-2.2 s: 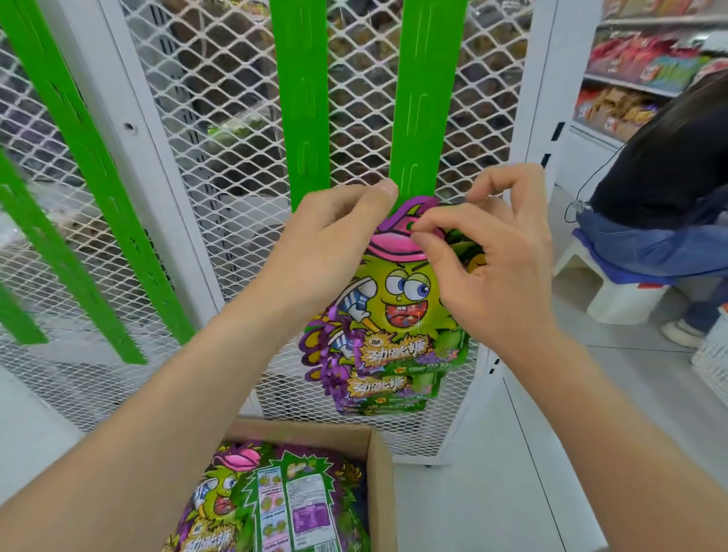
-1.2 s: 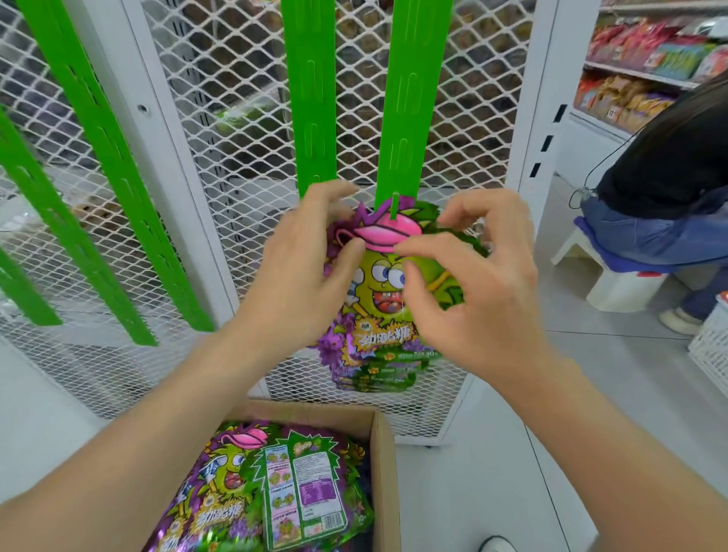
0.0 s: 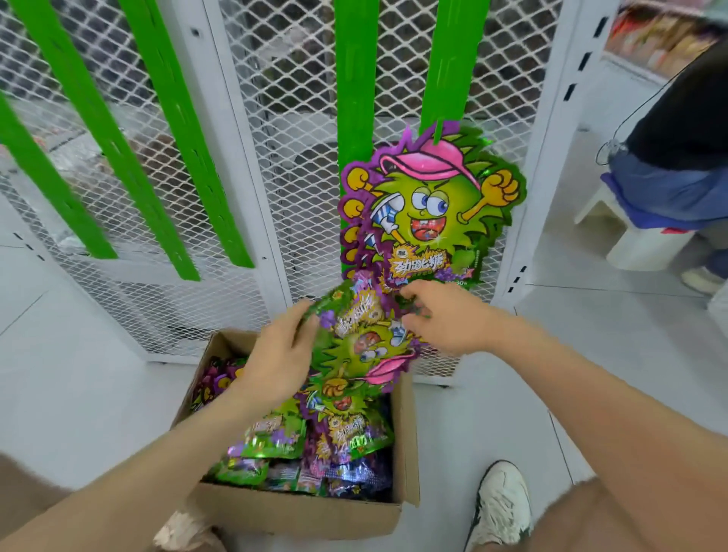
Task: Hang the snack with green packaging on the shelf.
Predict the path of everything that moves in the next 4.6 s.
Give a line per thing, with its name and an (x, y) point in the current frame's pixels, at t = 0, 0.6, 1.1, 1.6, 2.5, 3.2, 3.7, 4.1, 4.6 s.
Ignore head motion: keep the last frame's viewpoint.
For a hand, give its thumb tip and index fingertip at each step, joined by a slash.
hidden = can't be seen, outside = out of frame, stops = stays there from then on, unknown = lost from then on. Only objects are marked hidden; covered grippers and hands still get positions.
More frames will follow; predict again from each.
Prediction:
green cartoon snack packet: (362, 336) (379, 251) (367, 290) (372, 259) (443, 168) (460, 116) (452, 138) (456, 120) (456, 125)
left hand: (315, 316)/(328, 313) (299, 272)/(306, 273) (358, 237)/(350, 229) (358, 224)/(367, 237) (428, 90)/(423, 84) (469, 23)/(431, 84) (447, 52)/(427, 103) outside/(415, 87) outside/(418, 80)
right hand: (404, 321)/(404, 296) (429, 245)/(436, 237) (375, 251)/(393, 237) (379, 237)/(389, 196) (456, 127)/(456, 125) (486, 50)/(478, 59) (467, 74)/(459, 86) (491, 47)/(476, 63) (493, 43)/(474, 63)

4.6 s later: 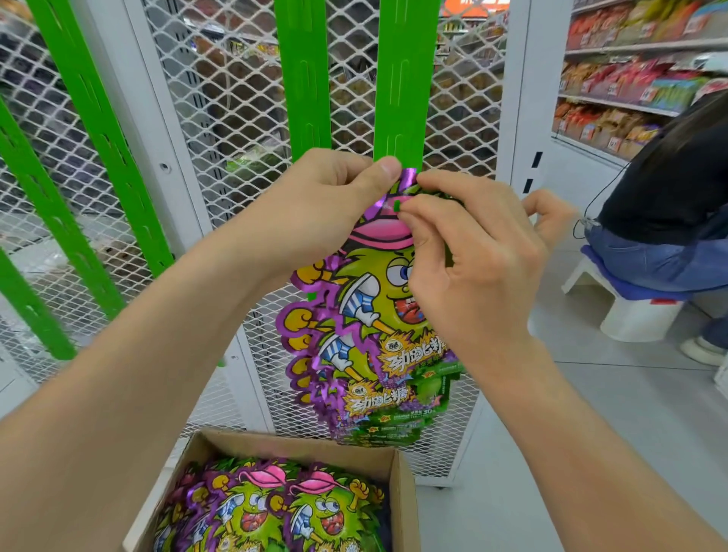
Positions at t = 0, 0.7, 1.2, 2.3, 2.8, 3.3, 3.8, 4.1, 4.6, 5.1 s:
green cartoon snack packet: (384, 285) (384, 354) stops
green cartoon snack packet: (330, 512) (330, 512) (332, 533) (336, 457) (383, 375) (405, 266) (399, 229) (386, 236) (390, 241) (378, 256)
left hand: (406, 154)/(370, 209) (316, 341)/(316, 331) (311, 535)/(283, 486) (285, 417)/(305, 402) (317, 314)/(343, 280) (382, 145)/(389, 135) (384, 108)/(403, 157) (366, 124)/(387, 160) (369, 134)/(390, 173) (370, 193)/(365, 179)
right hand: (428, 191)/(414, 204) (328, 412)/(324, 419) (338, 545)/(345, 545) (360, 398)/(377, 420) (418, 324)/(423, 345) (426, 181)/(448, 150) (427, 114)/(434, 106) (401, 138)/(406, 111) (404, 154)/(400, 130) (410, 190)/(414, 165)

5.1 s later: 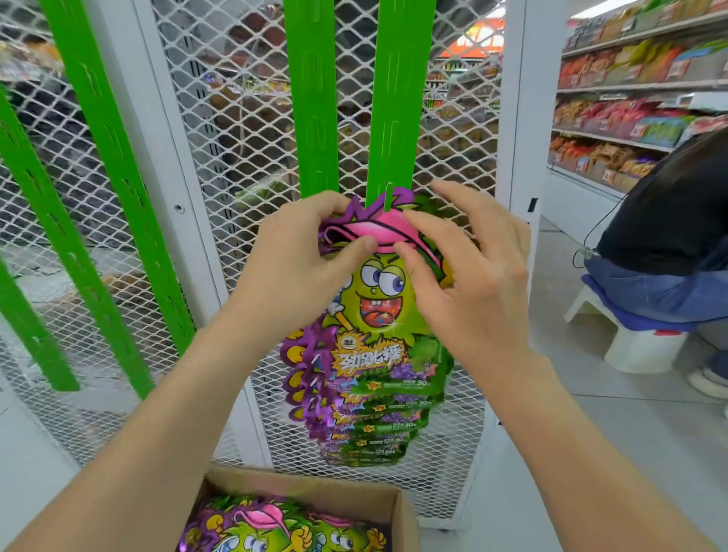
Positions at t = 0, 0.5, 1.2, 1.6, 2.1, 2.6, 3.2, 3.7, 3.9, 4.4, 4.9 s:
green cartoon snack packet: (381, 294) (402, 283) stops
green cartoon snack packet: (259, 533) (259, 533) outside outside outside outside (359, 310) (415, 237) (409, 225) (401, 229) (404, 234)
left hand: (374, 237)/(369, 223) (289, 523)/(289, 501) outside/(271, 544) outside (291, 494)/(286, 452) (330, 431)/(330, 432) (359, 223)/(365, 266) (389, 97)/(392, 86) (392, 97)/(392, 111) (411, 101)/(383, 149) (417, 96)/(415, 146)
right hand: (412, 235)/(416, 212) (332, 535)/(350, 544) (324, 507)/(335, 515) (329, 530)/outside (379, 551)/(357, 536) (357, 428)/(337, 398) (377, 249)/(380, 214) (435, 157)/(434, 152) (428, 136)/(424, 132) (414, 142)/(415, 144) (433, 125)/(444, 130)

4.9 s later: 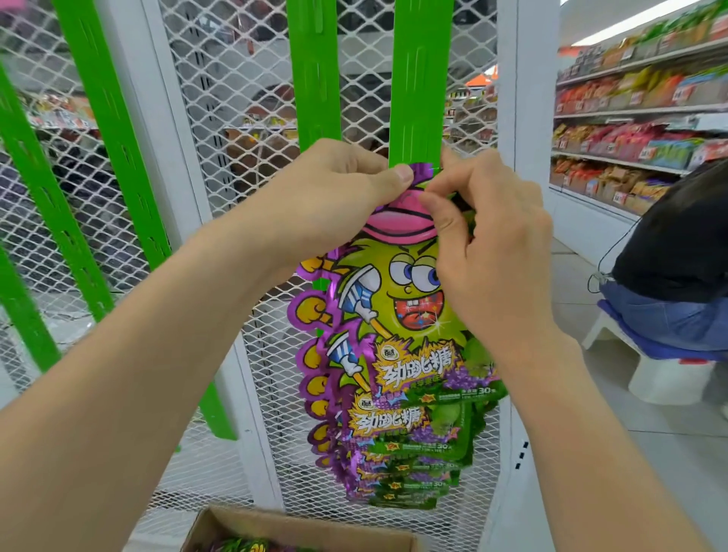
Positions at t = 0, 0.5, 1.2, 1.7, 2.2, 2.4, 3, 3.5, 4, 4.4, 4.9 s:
green cartoon snack packet: (409, 294) (406, 296) (397, 312) (401, 297) (403, 298) (404, 304) (424, 296) stops
left hand: (418, 168)/(418, 210) (419, 184)/(395, 216) (405, 152)/(396, 208) (423, 153)/(390, 199) (413, 170)/(402, 220) (410, 179)/(405, 227) (334, 321)/(341, 308) outside outside outside outside
right hand: (434, 192)/(445, 196) (430, 200)/(435, 197) (404, 228)/(408, 203) (416, 201)/(416, 204) (404, 204)/(411, 198) (408, 217)/(416, 210) (377, 363)/(363, 353) outside outside outside (347, 545)/(376, 473)

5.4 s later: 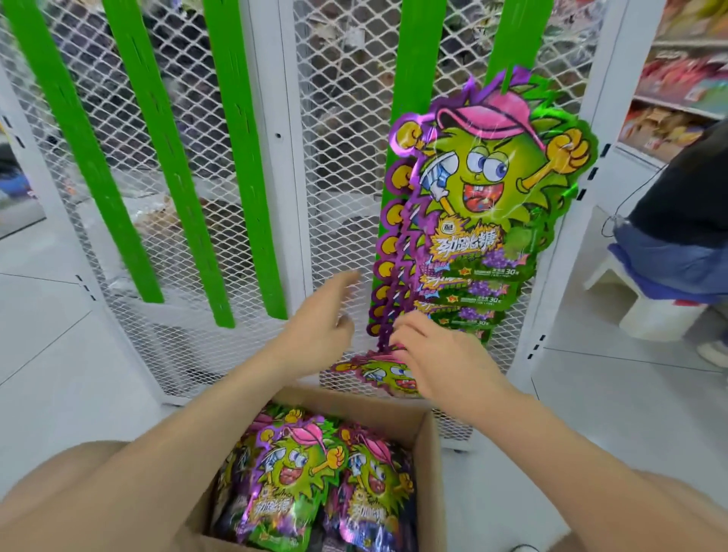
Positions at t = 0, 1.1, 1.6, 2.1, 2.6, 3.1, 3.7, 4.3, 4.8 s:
blue and pink cartoon snack packet: (384, 373) (419, 364) (431, 356) (440, 350) (428, 341) (373, 395) (328, 412) (330, 427) (332, 439)
green plastic hanging strip: (415, 74) (436, 96) (459, 67) (397, 106) (379, 117) (359, 176) (371, 200) (365, 210) (367, 212)
left hand: (342, 315)/(360, 273) (402, 263)/(401, 244) (387, 232)/(399, 268) (403, 145)/(387, 114) (392, 152)/(363, 115) (353, 284)/(344, 291) (342, 329)/(336, 336) (345, 349)/(339, 370) (340, 361)/(332, 375)
right hand: (396, 358)/(393, 343) (423, 328)/(419, 320) (434, 327)/(432, 322) (443, 314)/(426, 305) (432, 317)/(422, 300) (379, 345)/(374, 341) (357, 350)/(360, 341) (354, 345)/(364, 343) (350, 362)/(359, 362)

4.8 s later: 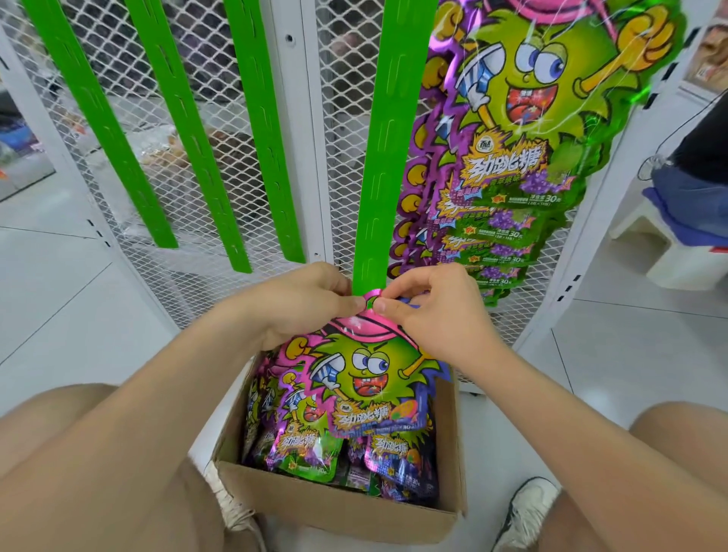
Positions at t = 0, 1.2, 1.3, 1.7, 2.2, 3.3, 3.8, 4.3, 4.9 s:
blue and pink cartoon snack packet: (366, 370) (378, 298) stops
blue and pink cartoon snack packet: (398, 458) (398, 458) (380, 408) (366, 394) (405, 394) (427, 280) (398, 285) (391, 300) (388, 298)
green plastic hanging strip: (389, 142) (415, 187) (415, 187) (415, 187) (415, 187) (401, 108) (401, 103) (400, 116) (401, 117)
left hand: (364, 302)/(355, 316) (333, 435)/(329, 425) (342, 420)/(331, 434) (357, 367)/(351, 369) (381, 327)/(376, 311) (383, 231)/(366, 258) (388, 224)/(380, 262) (378, 257)/(375, 272) (375, 249)/(370, 273)
right hand: (375, 302)/(385, 302) (372, 475)/(385, 407) (383, 446)/(387, 404) (363, 475)/(364, 396) (436, 305)/(429, 313) (413, 257)/(406, 245) (396, 239)/(404, 230) (392, 248)/(404, 245) (389, 269)/(386, 251)

